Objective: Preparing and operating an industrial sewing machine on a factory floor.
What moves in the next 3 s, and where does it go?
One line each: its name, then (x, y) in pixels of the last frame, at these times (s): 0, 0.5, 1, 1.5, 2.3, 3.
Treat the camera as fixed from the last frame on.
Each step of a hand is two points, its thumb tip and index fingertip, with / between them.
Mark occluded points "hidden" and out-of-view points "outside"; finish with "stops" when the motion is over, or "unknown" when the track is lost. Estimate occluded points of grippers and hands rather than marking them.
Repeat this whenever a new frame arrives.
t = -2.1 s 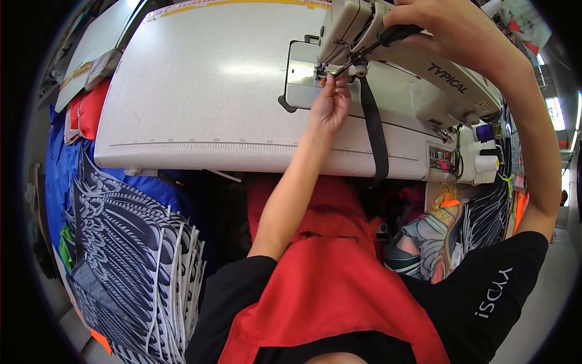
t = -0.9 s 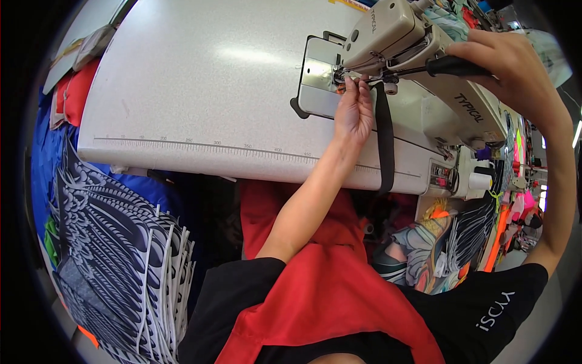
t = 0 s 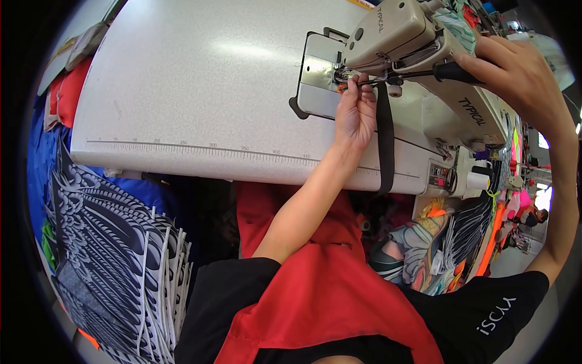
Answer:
right hand: (484, 78)/(466, 55) (471, 92)/(469, 52) (478, 85)/(469, 50) (475, 82)/(467, 41) (474, 88)/(479, 52) (467, 77)/(478, 65)

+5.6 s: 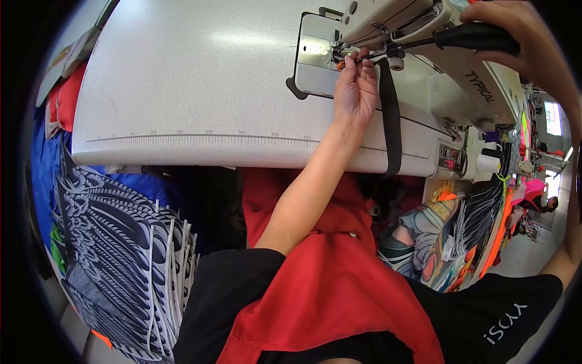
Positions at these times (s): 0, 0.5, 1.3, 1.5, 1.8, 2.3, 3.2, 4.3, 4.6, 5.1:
long screwdriver with black handle: (434, 40) (442, 46) (447, 50) (443, 46) (440, 42) (444, 47) (436, 46) (437, 106) (446, 119) (456, 117)
left hand: (342, 56)/(354, 54) (346, 58)/(360, 56) (349, 60)/(367, 57) (350, 58)/(366, 55) (348, 55)/(362, 53) (349, 58)/(366, 56) (344, 58)/(361, 57) (350, 88)/(354, 86) (360, 98)/(359, 96) (361, 100)/(365, 97)
right hand: (486, 59)/(483, 31) (468, 53)/(473, 25) (469, 47)/(472, 22) (468, 46)/(474, 23) (474, 62)/(486, 44) (473, 63)/(496, 51) (473, 49)/(485, 32) (478, 89)/(483, 74) (475, 92)/(472, 75) (473, 77)/(470, 77)

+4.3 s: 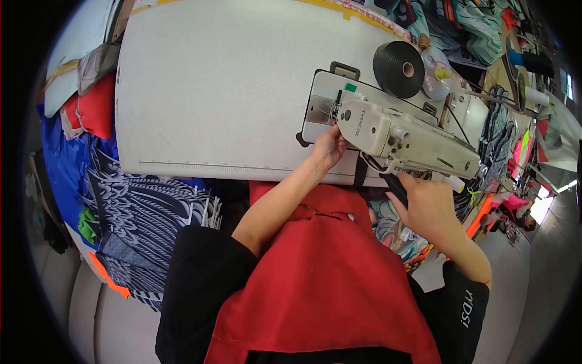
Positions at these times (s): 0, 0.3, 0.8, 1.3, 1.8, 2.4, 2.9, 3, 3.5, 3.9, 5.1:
long screwdriver with black handle: (385, 174) (386, 185) (389, 190) stops
left hand: (340, 123)/(343, 124) (346, 132)/(346, 131) (346, 136)/(349, 136) (345, 136)/(351, 137) stops

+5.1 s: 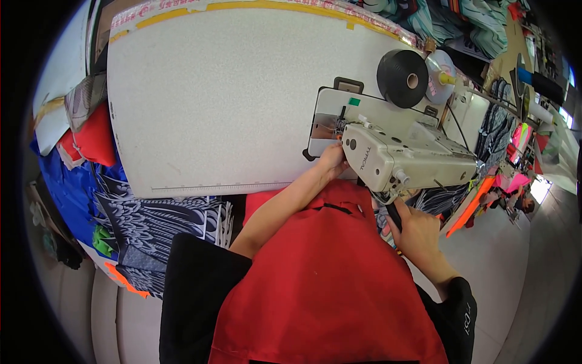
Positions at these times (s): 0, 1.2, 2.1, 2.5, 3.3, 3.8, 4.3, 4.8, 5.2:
long screwdriver with black handle: (387, 203) (388, 208) (383, 215) (377, 199) (347, 194) (354, 198) (348, 196) (351, 194) (344, 194)
left hand: (350, 143)/(356, 142) (350, 147)/(354, 145) (346, 150)/(353, 148) (344, 140)/(351, 139) (320, 152)/(325, 158) (324, 168)/(328, 171) (308, 180)/(313, 181) stops
right hand: (393, 222)/(401, 202) (391, 218)/(397, 205) (386, 221)/(394, 205) (385, 216)/(393, 201) (358, 221)/(362, 211) (368, 216)/(369, 207) (366, 211)/(365, 199) (364, 207)/(364, 194) (361, 206)/(362, 194)

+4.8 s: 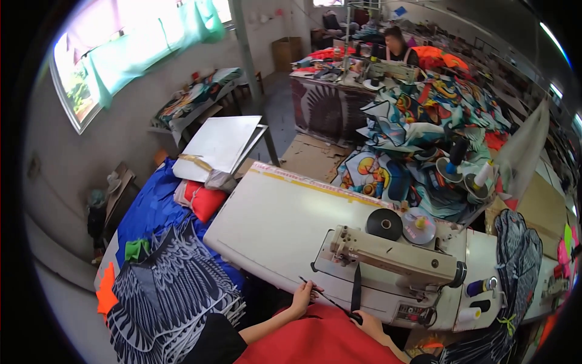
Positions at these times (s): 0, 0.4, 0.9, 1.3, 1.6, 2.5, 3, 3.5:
left hand: (307, 281)/(312, 286) (304, 281)/(309, 286) (302, 280)/(307, 286) (293, 278)/(306, 285) (287, 277)/(301, 282) stops

